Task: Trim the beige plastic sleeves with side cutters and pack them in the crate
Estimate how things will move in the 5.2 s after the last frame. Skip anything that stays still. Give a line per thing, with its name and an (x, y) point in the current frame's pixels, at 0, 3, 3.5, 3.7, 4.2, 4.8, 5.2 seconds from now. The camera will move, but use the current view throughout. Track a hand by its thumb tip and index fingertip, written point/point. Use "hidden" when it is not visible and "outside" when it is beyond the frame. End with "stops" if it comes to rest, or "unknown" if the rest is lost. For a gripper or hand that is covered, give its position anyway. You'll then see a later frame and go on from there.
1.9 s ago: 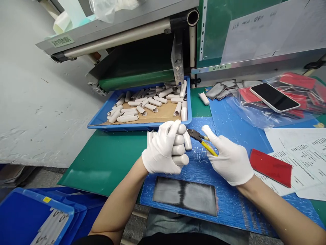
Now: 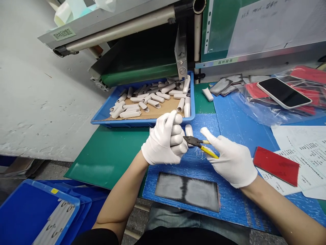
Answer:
yellow-handled side cutters: (198, 143) (226, 123) stops
bunch of four beige plastic sleeves: (177, 135) (198, 144) (203, 147) (204, 148) (200, 146) (199, 152) (198, 148)
left hand: (181, 147)/(178, 112) (197, 150)/(190, 124) (200, 158)/(203, 132) (199, 159)/(204, 134) unknown
right hand: (208, 146)/(202, 130) (203, 139)/(202, 129) (198, 147)/(199, 138) (199, 147)/(201, 139) (197, 146)/(202, 140) (199, 143)/(200, 135) (209, 135)/(211, 126)

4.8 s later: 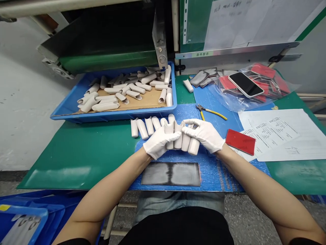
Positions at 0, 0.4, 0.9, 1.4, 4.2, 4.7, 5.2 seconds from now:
bunch of four beige plastic sleeves: (182, 137) (181, 134) (176, 130) (175, 128) (188, 131) (185, 136) (181, 137)
left hand: (183, 133)/(182, 128) (178, 130)/(182, 123) (173, 125)/(178, 119) (173, 124)/(176, 118) (176, 128)/(175, 117) (173, 133)/(181, 125) (175, 131)/(173, 124)
right hand: (181, 129)/(182, 122) (190, 120)/(192, 114) (187, 126)/(189, 112) (183, 128)/(186, 128) (189, 134)/(190, 115) (189, 138)/(189, 117) (188, 137)/(186, 119)

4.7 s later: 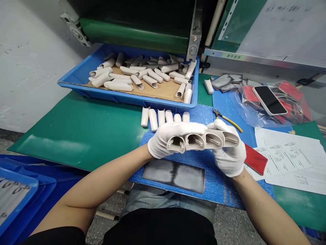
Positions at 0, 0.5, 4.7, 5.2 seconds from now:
bunch of four beige plastic sleeves: (204, 140) (197, 139) (196, 167) (196, 165)
left hand: (190, 133)/(198, 127) (191, 131)/(188, 123) (191, 161)/(191, 163) (190, 159)/(193, 157)
right hand: (209, 143)/(219, 122) (209, 143)/(216, 123) (213, 165)/(208, 158) (219, 159)/(215, 157)

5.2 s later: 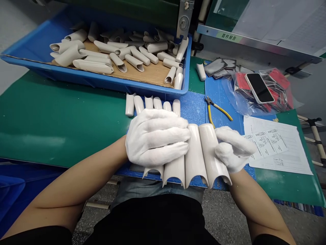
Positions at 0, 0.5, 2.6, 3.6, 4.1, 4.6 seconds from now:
yellow-handled side cutters: (213, 105) (213, 105) (215, 105) (216, 104) (217, 105) (202, 109)
bunch of four beige plastic sleeves: (186, 155) (186, 114) (190, 112) stops
bunch of three beige plastic sleeves: hidden hidden hidden (137, 58) (135, 65) (177, 106)
left hand: (178, 149)/(182, 147) (187, 115)/(173, 79) (137, 55)/(133, 48) (142, 67)/(142, 59) (141, 72)/(141, 64) (171, 116)/(186, 88)
right hand: (210, 148)/(205, 146) (190, 119)/(191, 123) (219, 113)/(215, 113) (219, 114)/(215, 112) (219, 113)/(216, 113) (206, 116)/(207, 96)

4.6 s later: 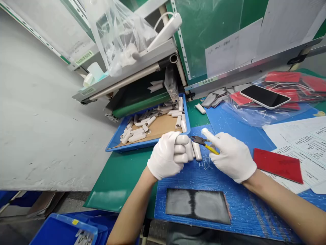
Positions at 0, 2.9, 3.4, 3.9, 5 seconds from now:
yellow-handled side cutters: (203, 142) (215, 137) (219, 137) stops
bunch of three beige plastic sleeves: (181, 148) (177, 150) (195, 163) (192, 155) (197, 156)
left hand: (181, 156)/(181, 136) (181, 155)/(176, 139) (192, 164)/(197, 150) (185, 154)/(193, 147) (194, 157)/(191, 146)
right hand: (211, 146)/(204, 131) (215, 142)/(217, 133) (196, 153)/(188, 142) (189, 163)/(189, 151) (197, 154)/(199, 153)

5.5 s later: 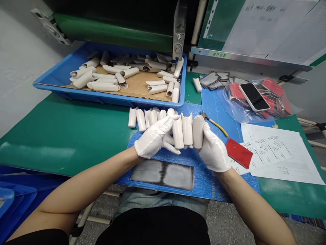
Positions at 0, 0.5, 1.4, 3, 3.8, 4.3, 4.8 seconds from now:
bunch of three beige plastic sleeves: (187, 131) (183, 131) (184, 143) (183, 152) (190, 137) (190, 138) (187, 139)
left hand: (177, 119)/(183, 118) (187, 137)/(181, 119) unknown
right hand: (199, 126)/(193, 122) (192, 125)/(194, 130) (189, 138)/(187, 130) (197, 143)/(195, 144) (185, 138)/(186, 124) (187, 136)/(188, 126) (187, 139)/(187, 122)

